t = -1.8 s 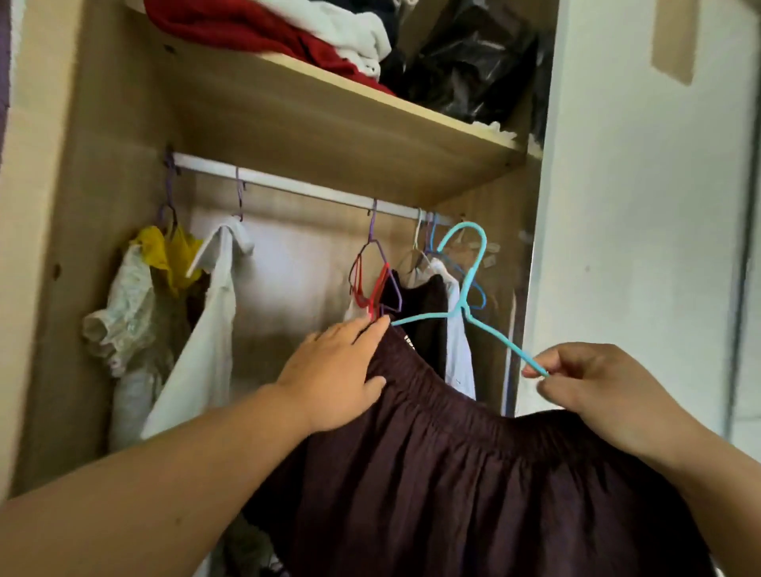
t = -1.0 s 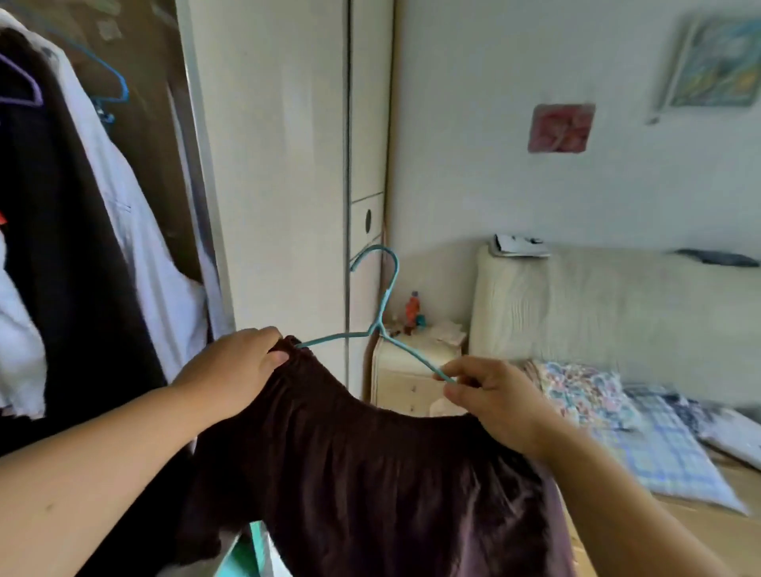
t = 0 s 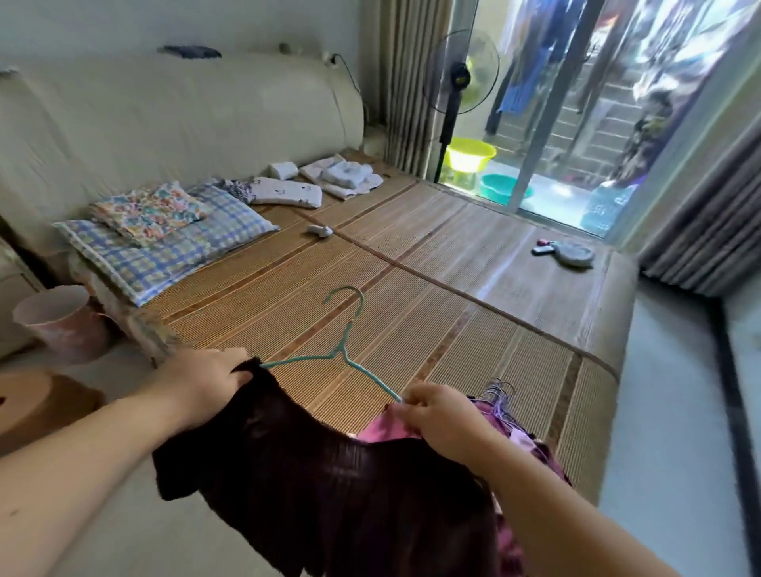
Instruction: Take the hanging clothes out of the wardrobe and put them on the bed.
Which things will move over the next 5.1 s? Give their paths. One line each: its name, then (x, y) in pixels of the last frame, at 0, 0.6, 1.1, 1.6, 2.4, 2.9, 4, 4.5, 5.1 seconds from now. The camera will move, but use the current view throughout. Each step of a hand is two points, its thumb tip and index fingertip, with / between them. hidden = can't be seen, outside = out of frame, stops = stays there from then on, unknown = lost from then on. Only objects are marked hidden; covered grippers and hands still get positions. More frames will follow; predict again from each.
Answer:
dark maroon blouse on teal hanger: (345, 500) outside (485, 492) (467, 476) (512, 422) hidden hidden hidden hidden
left hand: (251, 365)/(235, 373) (430, 428)/(421, 432) (461, 385)/(457, 385) (448, 400)/(440, 396) (497, 374)/(490, 335) (324, 396)/(293, 277) unknown
right hand: (392, 405)/(404, 422) (587, 497)/(604, 519) (550, 444)/(548, 451) (523, 439)/(524, 432) (499, 365)/(491, 324) (304, 392)/(238, 270) unknown

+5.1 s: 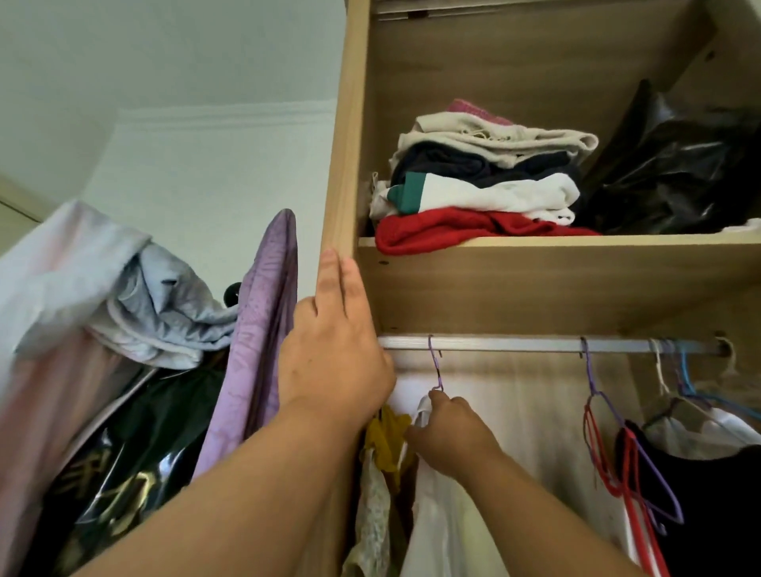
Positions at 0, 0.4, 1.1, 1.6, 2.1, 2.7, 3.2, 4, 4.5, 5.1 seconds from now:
plain white collared shirt on purple hanger: (440, 518) (440, 503) (464, 480) (609, 557) outside hidden hidden hidden hidden hidden
left hand: (377, 343)/(341, 256) (384, 336)/(348, 249) (382, 332)/(345, 251) (436, 412)/(426, 330) outside unknown
right hand: (408, 427)/(426, 410) (430, 414)/(436, 410) (471, 369)/(471, 378) (615, 407)/(611, 419) outside unknown

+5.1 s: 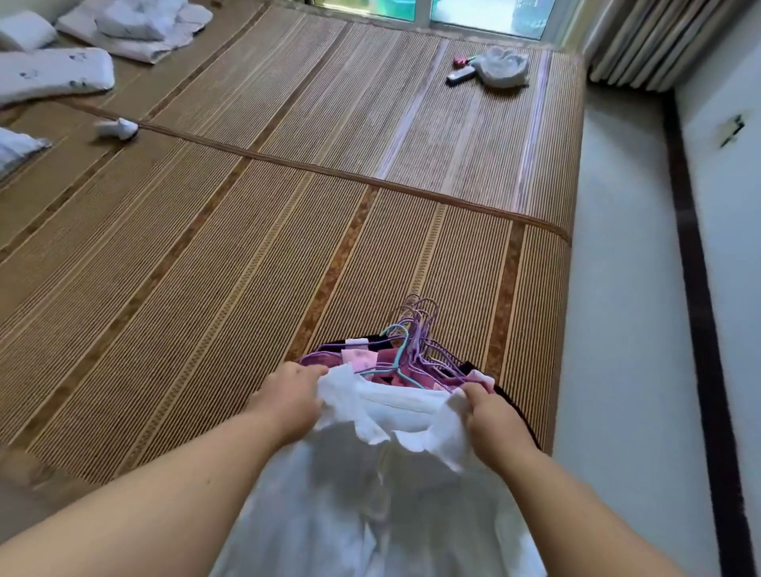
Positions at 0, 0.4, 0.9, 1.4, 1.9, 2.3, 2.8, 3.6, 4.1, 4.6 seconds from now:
plain white collared shirt on purple hanger: (380, 500) (258, 473) stops
left hand: (323, 397)/(327, 365) (308, 413)/(304, 363) outside unknown
right hand: (467, 402)/(456, 393) (400, 416)/(406, 359) outside unknown

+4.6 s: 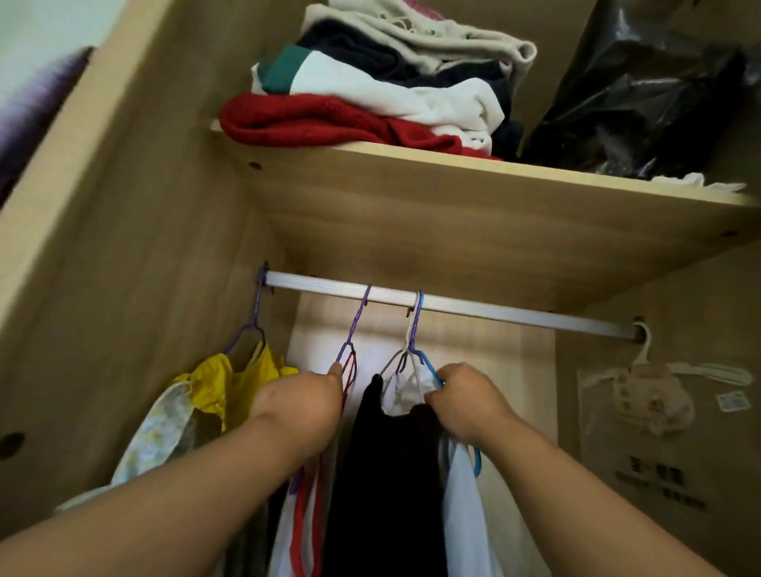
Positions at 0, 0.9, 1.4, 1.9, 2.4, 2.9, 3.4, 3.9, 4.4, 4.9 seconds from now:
black-and-white checked top on blue hanger: (476, 462) (420, 495) outside hidden hidden hidden hidden hidden hidden hidden
white shirt with dark stitching on purple hanger: (466, 518) outside stops
white tank top with red trim on purple hanger: (307, 512) (250, 533) (209, 447) stops
black garment on pale wire hanger: (386, 494) (157, 431) stops
left hand: (309, 389)/(341, 344) (340, 388)/(344, 336) (493, 510)/(482, 421) outside/(748, 510) unknown
right hand: (430, 383)/(436, 394) (450, 338)/(452, 359) (726, 390)/(733, 433) unknown

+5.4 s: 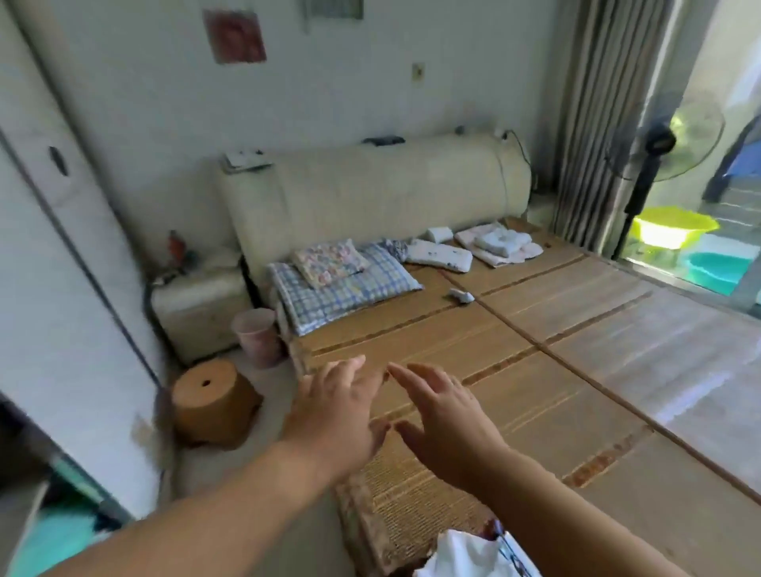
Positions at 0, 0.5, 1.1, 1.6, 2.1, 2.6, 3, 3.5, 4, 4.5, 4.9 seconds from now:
white shirt with dark stitching on purple hanger: outside outside outside outside hidden hidden hidden outside outside outside (211, 399)
left hand: (393, 411)/(385, 359) outside outside unknown
right hand: (389, 419)/(383, 355) outside outside unknown

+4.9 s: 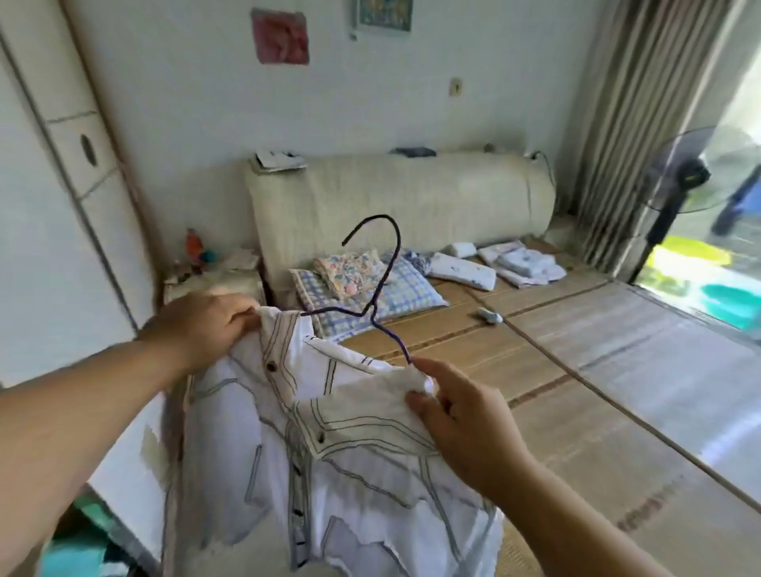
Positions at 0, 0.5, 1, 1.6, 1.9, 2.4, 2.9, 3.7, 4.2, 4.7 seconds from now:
white shirt with dark stitching on purple hanger: (345, 464) (506, 475) (524, 460) (514, 487) (518, 459) (518, 459) hidden hidden hidden hidden
left hand: (261, 313)/(253, 324) (468, 346)/(463, 348) (516, 374)/(508, 375) (529, 454)/(527, 434) (514, 443)/(512, 419) (395, 357)/(398, 323) (65, 361)/(17, 270) unknown
right hand: (409, 395)/(404, 360) (577, 444)/(577, 422) (592, 441)/(588, 443) (570, 479)/(583, 457) (542, 450)/(544, 426) (412, 359)/(398, 329) (51, 357)/outside unknown

